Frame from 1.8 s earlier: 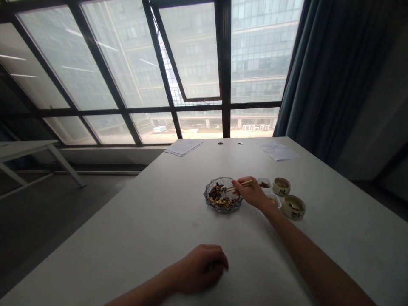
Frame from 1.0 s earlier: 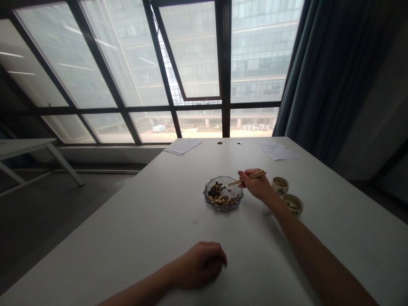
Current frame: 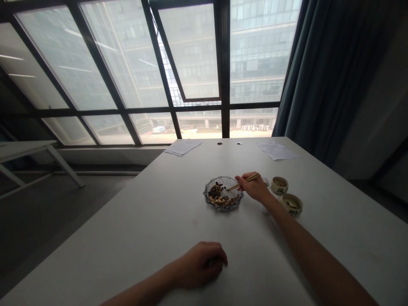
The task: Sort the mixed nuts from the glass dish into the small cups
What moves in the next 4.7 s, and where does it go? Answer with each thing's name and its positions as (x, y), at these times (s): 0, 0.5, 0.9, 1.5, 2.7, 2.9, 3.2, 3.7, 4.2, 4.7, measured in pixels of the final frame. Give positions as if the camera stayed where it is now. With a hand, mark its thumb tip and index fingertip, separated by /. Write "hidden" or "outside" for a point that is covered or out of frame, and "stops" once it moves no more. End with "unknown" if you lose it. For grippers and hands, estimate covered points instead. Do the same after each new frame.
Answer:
pair of wooden chopsticks: (244, 182) (243, 182) (244, 180) (310, 162) (307, 173) (307, 167) (259, 172) (239, 184) stops
small dark seed: hidden hidden (227, 188) (269, 174) hidden hidden hidden hidden hidden hidden
right hand: (234, 176)/(240, 186) (233, 177)/(240, 186) (235, 172)/(241, 183) (291, 155)/(296, 161) (289, 166)/(296, 170) (286, 162)/(291, 166) (247, 167)/(251, 176) (232, 180)/(235, 189) stops

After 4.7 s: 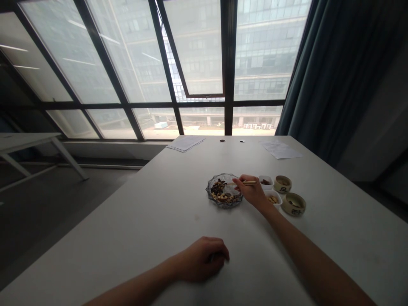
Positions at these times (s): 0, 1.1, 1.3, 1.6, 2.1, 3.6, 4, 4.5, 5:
pair of wooden chopsticks: (241, 183) (329, 176) (318, 177) (307, 162) (244, 180) (240, 185) (245, 180) (241, 183) (241, 184)
small dark seed: (225, 184) (296, 197) hidden hidden hidden hidden hidden hidden hidden
right hand: (234, 179)/(237, 187) (305, 171)/(316, 175) (295, 174)/(308, 176) (286, 156)/(291, 163) (236, 175)/(238, 184) (232, 179)/(235, 185) (236, 176)/(238, 182) (234, 181)/(235, 188) (233, 182)/(235, 189)

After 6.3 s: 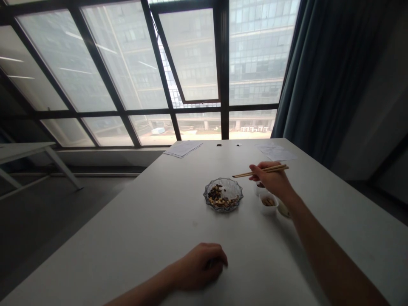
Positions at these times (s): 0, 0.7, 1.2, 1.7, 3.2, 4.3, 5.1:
pair of wooden chopsticks: (261, 172) (302, 180) (297, 167) (241, 186) (267, 174) (239, 191) (307, 172)
small dark seed: (233, 176) (288, 203) hidden hidden hidden hidden hidden
small pale seed: hidden hidden hidden hidden hidden (223, 195) (278, 191)
right hand: (248, 165)/(252, 174) (285, 177)/(293, 180) (277, 162)/(283, 169) (234, 181)/(237, 190) (252, 169)/(258, 177) (230, 184)/(234, 196) (284, 167)/(291, 172)

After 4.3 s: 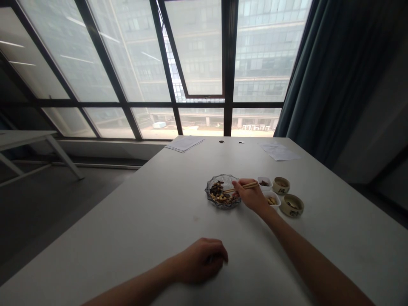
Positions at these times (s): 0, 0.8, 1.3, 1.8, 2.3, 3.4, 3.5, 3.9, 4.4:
pair of wooden chopsticks: (241, 188) (313, 172) (308, 175) (244, 184) (240, 188) (289, 168) (285, 169) (282, 166) (241, 186)
small pale seed: (225, 191) (282, 190) hidden hidden hidden hidden hidden hidden hidden
right hand: (232, 181)/(236, 193) (290, 166)/(297, 172) (289, 168)/(296, 174) (235, 178)/(239, 189) (232, 184)/(232, 192) (276, 159)/(280, 166) (272, 162)/(276, 168) (267, 158)/(270, 166) (234, 182)/(236, 191)

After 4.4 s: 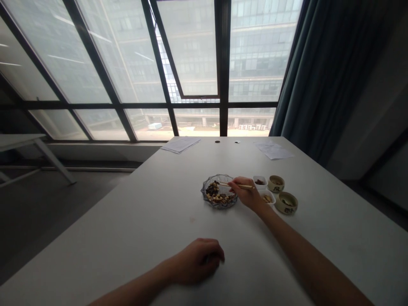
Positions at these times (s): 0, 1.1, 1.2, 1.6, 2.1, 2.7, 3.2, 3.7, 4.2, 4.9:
pair of wooden chopsticks: (237, 185) (260, 169) (271, 165) (281, 168) (280, 165) (235, 186) (234, 185) (275, 164) (277, 167) (236, 185)
dark dried berry: hidden (233, 169) (239, 168) (257, 180) hidden hidden hidden hidden hidden hidden
dark dried berry: hidden hidden hidden hidden hidden hidden hidden (249, 168) (257, 179) hidden
right hand: (229, 182)/(231, 191) (249, 161)/(252, 171) (258, 157)/(261, 165) (268, 162)/(274, 166) (266, 158)/(271, 165) (227, 182)/(228, 188) (226, 179)/(228, 188) (260, 157)/(265, 166) (264, 162)/(270, 167) (227, 181)/(230, 188)

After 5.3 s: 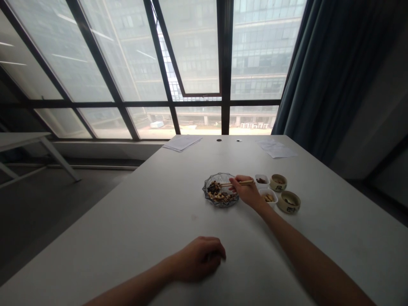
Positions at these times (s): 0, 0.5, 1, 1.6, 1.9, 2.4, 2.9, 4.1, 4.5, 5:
pair of wooden chopsticks: (238, 183) (282, 162) (288, 172) (281, 165) (247, 175) (237, 185) (239, 181) (240, 184) (262, 168) (301, 163)
light brown nut: (222, 185) (250, 167) (266, 191) hidden hidden hidden hidden hidden hidden hidden
small pale nut: hidden hidden hidden hidden hidden hidden hidden (224, 185) (238, 167) (276, 172)
right hand: (230, 177)/(232, 187) (267, 154)/(269, 163) (272, 168)/(278, 175) (264, 161)/(269, 169) (237, 169)/(238, 178) (229, 179)/(231, 187) (231, 176)/(234, 185) (231, 177)/(234, 187) (249, 160)/(252, 170) (288, 156)/(293, 160)

